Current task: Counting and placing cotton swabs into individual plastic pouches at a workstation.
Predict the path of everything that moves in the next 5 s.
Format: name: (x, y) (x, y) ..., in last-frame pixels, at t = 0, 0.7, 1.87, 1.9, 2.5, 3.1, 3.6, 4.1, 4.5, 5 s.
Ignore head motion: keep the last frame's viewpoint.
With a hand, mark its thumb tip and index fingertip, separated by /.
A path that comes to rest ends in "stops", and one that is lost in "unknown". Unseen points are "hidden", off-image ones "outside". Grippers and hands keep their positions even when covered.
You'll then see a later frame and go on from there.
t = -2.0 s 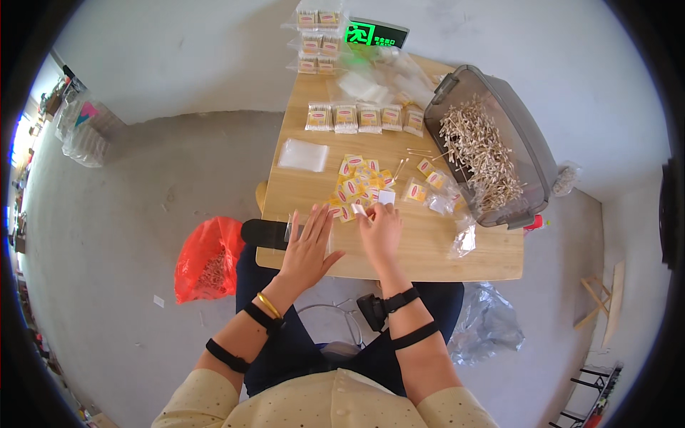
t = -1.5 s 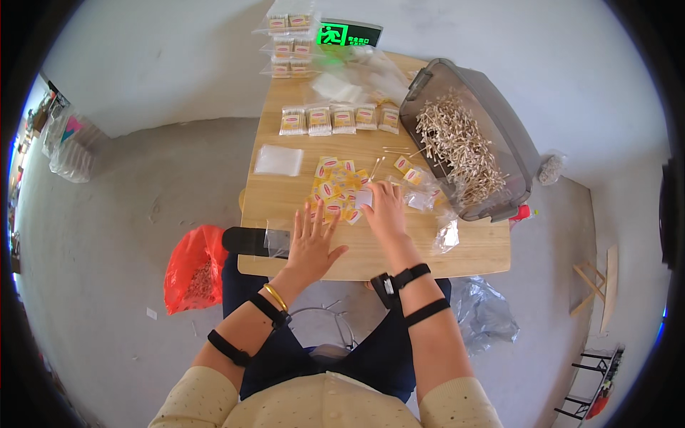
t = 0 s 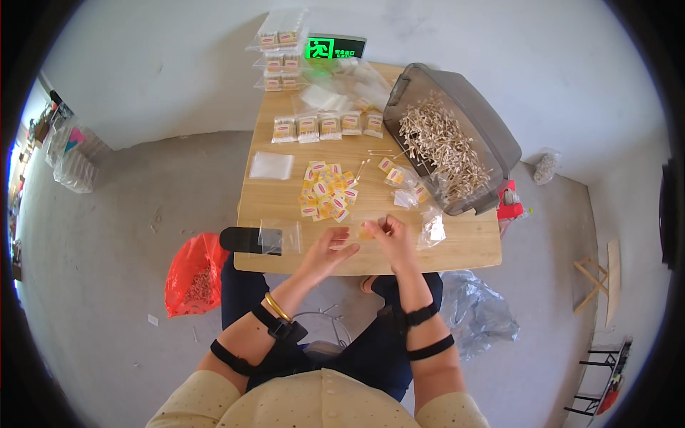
small clear plastic pouch: (362, 232) (343, 241) (305, 238) (304, 238) (302, 238) (306, 240) (307, 256) (281, 239) hidden hidden
yellow and white label card: (366, 231) (340, 235) hidden hidden hidden hidden hidden hidden hidden hidden
small clear plastic pouch: (406, 198) (406, 198) (406, 198) (406, 198) (406, 198) (406, 198) (406, 198) (406, 198) (402, 199) (340, 231)
yellow and white label card: (402, 198) (402, 198) (402, 198) (402, 198) (402, 198) (402, 198) (402, 198) (402, 198) (399, 197) (343, 232)
left hand: (356, 246)/(346, 235) (337, 252)/(335, 257) (297, 237)/(304, 239) (296, 238)/(303, 240) (305, 252)/(299, 235) (292, 256)/(286, 238) (287, 261)/(285, 242) (263, 228)/(257, 215) (301, 255)/(287, 220) (334, 254)/(320, 219)
right hand: (367, 225)/(370, 228) (344, 250)/(344, 256) (311, 253)/(314, 253) (311, 252)/(314, 252) (311, 255)/(312, 250) (312, 263)/(313, 260) (314, 255)/(314, 260) (293, 248)/(299, 254) (380, 217)/(386, 208) (356, 243)/(355, 237)

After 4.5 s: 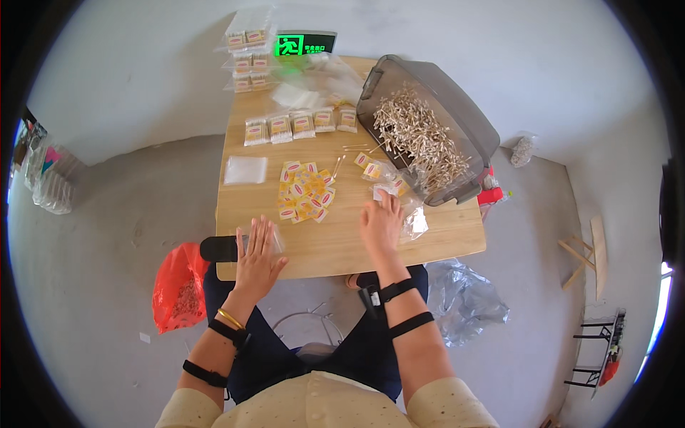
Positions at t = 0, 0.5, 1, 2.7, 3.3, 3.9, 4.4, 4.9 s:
small clear plastic pouch: (384, 194) (324, 232) (285, 246) hidden hidden hidden hidden hidden
yellow and white label card: (381, 193) (327, 233) hidden hidden hidden hidden hidden hidden
small clear plastic pouch: (372, 171) (372, 171) (372, 171) (379, 175) (320, 252) (284, 247) (272, 255) (268, 244)
yellow and white label card: (372, 170) (372, 170) (372, 170) hidden (324, 226) (290, 219) stops
left hand: (286, 258)/(269, 224) (319, 256)/(302, 220) (297, 254)/(296, 243) (291, 258)/(274, 223) (313, 263)/(312, 263) (272, 245)/(276, 240) (284, 254)/(282, 250) (271, 234)/(271, 245)
right hand: (363, 213)/(369, 204) (341, 243)/(339, 237) (312, 232)/(314, 230) (376, 200)/(377, 182) (325, 224)/(327, 218) (298, 249)/(302, 252) stops

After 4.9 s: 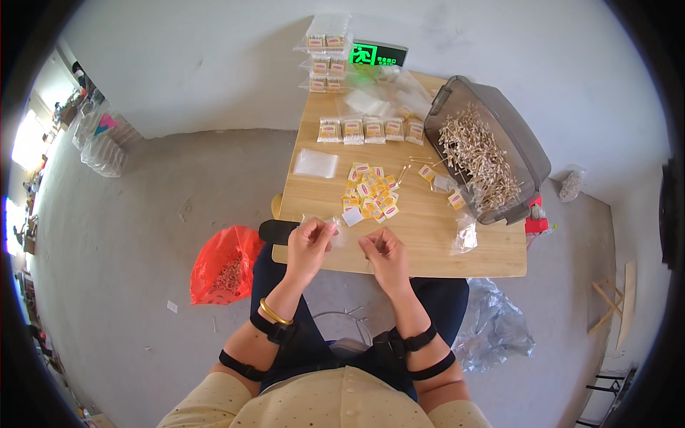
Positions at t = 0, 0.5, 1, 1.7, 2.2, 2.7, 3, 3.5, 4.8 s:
small clear plastic pouch: (334, 231) (320, 234) hidden hidden hidden hidden hidden hidden hidden
small clear plastic pouch: (443, 183) (443, 183) (445, 182) (389, 220) (397, 218) (355, 235) (347, 230) (326, 252) hidden
left hand: (334, 224)/(332, 236) (310, 238)/(302, 219) (333, 247)/(323, 213) (376, 224)/(374, 228) (382, 222)/(374, 202) (347, 225)/(341, 224) (337, 233)/(335, 232) (330, 245)/(334, 247) (334, 248)/(326, 215)
right hand: (360, 239)/(364, 244) (335, 225)/(339, 226) (443, 197)/(451, 186) (398, 258)/(407, 230) (404, 250)/(405, 235) (370, 246)/(367, 247) (361, 238)/(360, 239) (347, 255)/(349, 256) (452, 233)/(470, 231)

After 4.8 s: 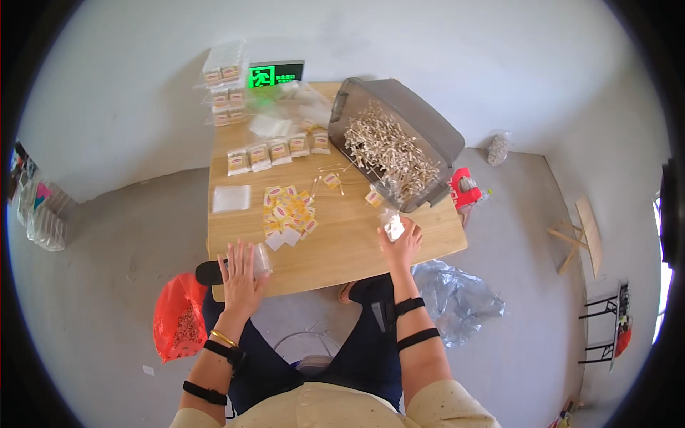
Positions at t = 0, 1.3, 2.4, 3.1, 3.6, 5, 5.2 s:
small clear plastic pouch: (393, 228) (275, 261) (256, 269) (241, 264) (245, 263) hidden hidden
left hand: (268, 275)/(252, 246) (280, 255)/(281, 259) (248, 273)/(251, 277) (226, 257)/(229, 262) (234, 259)/(218, 247) (249, 269)/(231, 244) (255, 273)/(241, 252)
right hand: (380, 230)/(398, 223) (313, 260)/(312, 263) (275, 278)/(284, 284) (265, 269)/(268, 268) (264, 267)/(275, 263) (261, 266)/(261, 254) (265, 272)/(266, 252)

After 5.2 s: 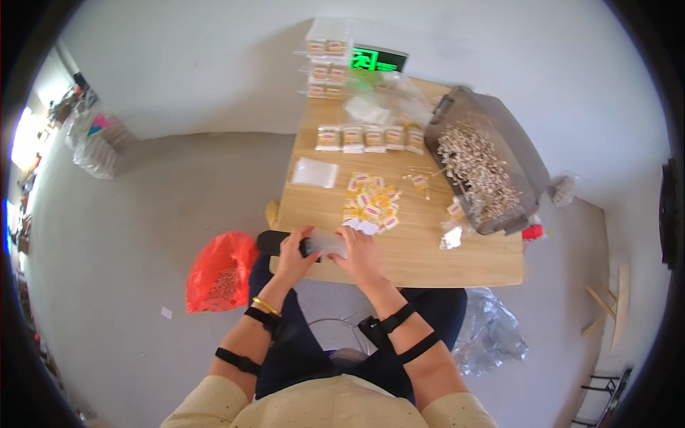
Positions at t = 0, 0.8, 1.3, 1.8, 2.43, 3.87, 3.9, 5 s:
stack of clear plastic pouches: (326, 244) (345, 213) (368, 109) stops
small clear plastic pouch: (455, 210) (455, 210) (455, 210) (455, 210) (387, 238) (307, 251) (307, 252) (362, 224)
left hand: (318, 254)/(310, 229) (318, 226)/(323, 226) (312, 229)/(316, 228) (331, 242)/(335, 242) (391, 248)/(391, 248) (302, 257)/(308, 252) (302, 257)/(309, 253) (352, 227)/(361, 212)
right hand: (330, 256)/(338, 236) (359, 208)/(360, 209) (390, 144)/(394, 150) (462, 226)/(476, 211) (404, 248)/(404, 247) (340, 282)/(343, 257) (342, 284)/(343, 261) (440, 239)/(444, 237)

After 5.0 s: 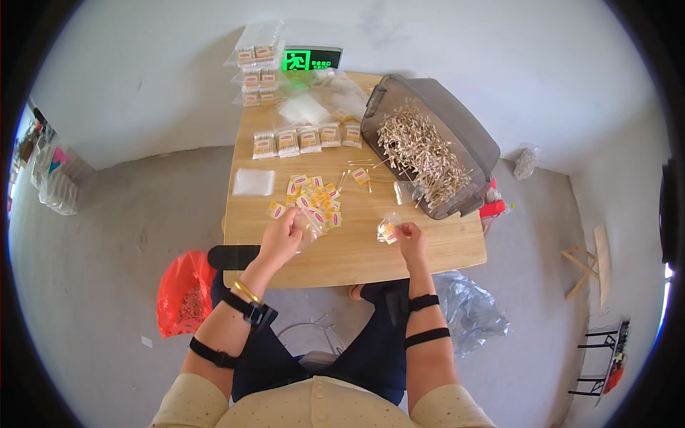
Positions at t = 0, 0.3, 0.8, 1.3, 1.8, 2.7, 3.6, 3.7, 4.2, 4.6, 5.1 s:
small clear plastic pouch: (306, 227) (302, 260) (265, 251) (252, 261) (250, 270) (286, 249) (276, 245) (279, 245) (286, 253) (274, 249) (271, 256)
small clear plastic pouch: (389, 230) (323, 247) (266, 252) (251, 262) (247, 272) (285, 250) (278, 245) (281, 245) (288, 254) (278, 250) (271, 257)
yellow and white label card: (390, 230) (333, 250) (321, 233) hidden hidden hidden hidden hidden hidden hidden hidden
small clear plastic pouch: (404, 193) (404, 193) (404, 193) (404, 193) (404, 193) (404, 193) (396, 193) (371, 194) (314, 254) (313, 255) (275, 253)
left hand: (296, 232)/(304, 215) (307, 249)/(314, 250) (259, 246)/(257, 251) (247, 254)/(242, 250) (256, 263)/(257, 267) (272, 240)/(261, 221) (279, 250)/(273, 227) (282, 249)/(275, 225) (297, 263)/(295, 259) (291, 260)/(291, 254) (260, 255)/(265, 263)
right hand: (391, 231)/(395, 227) (338, 245)/(339, 245) (322, 232)/(325, 238) (286, 265)/(291, 267) (292, 256)/(298, 260) (304, 248)/(311, 251) (379, 217)/(393, 201) (349, 229)/(360, 210) (308, 267)/(307, 261) (319, 262)/(313, 263) (297, 273)/(298, 274)

